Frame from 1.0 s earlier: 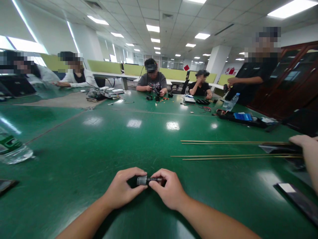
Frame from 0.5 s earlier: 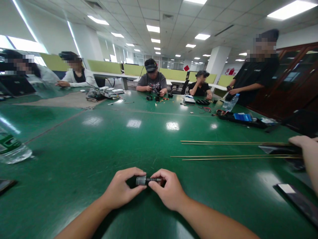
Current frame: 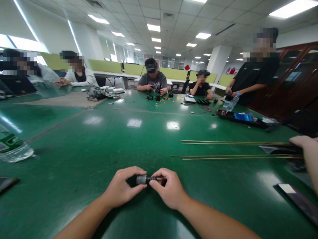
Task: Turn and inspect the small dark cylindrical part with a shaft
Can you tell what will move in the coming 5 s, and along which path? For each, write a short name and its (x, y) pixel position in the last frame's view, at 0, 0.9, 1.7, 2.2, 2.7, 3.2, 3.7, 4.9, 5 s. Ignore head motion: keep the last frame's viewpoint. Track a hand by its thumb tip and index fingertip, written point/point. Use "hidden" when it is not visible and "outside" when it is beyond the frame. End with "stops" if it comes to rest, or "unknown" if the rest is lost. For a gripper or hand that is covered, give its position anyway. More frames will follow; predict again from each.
right hand: (152, 182)/(153, 181) (152, 182)/(153, 181) (153, 181)/(153, 180) (154, 181)/(154, 180) (154, 180)/(155, 180) (155, 180)/(155, 180) (155, 180)/(155, 180) (157, 177)/(158, 177) (157, 177)/(158, 178)

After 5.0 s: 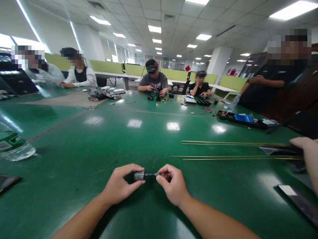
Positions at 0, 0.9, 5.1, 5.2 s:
right hand: (158, 176)/(159, 176) (160, 175)/(160, 175) (154, 189)/(149, 187) (154, 187)/(152, 180)

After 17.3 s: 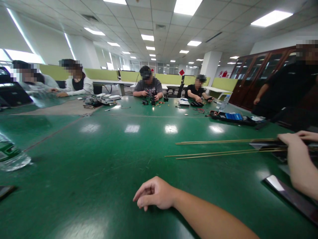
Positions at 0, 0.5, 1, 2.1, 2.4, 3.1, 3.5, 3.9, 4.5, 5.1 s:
right hand: (138, 205)/(134, 201) (137, 210)/(133, 203) (140, 188)/(140, 187) (144, 187)/(143, 176) (144, 185)/(142, 176) (144, 180)/(144, 179) stops

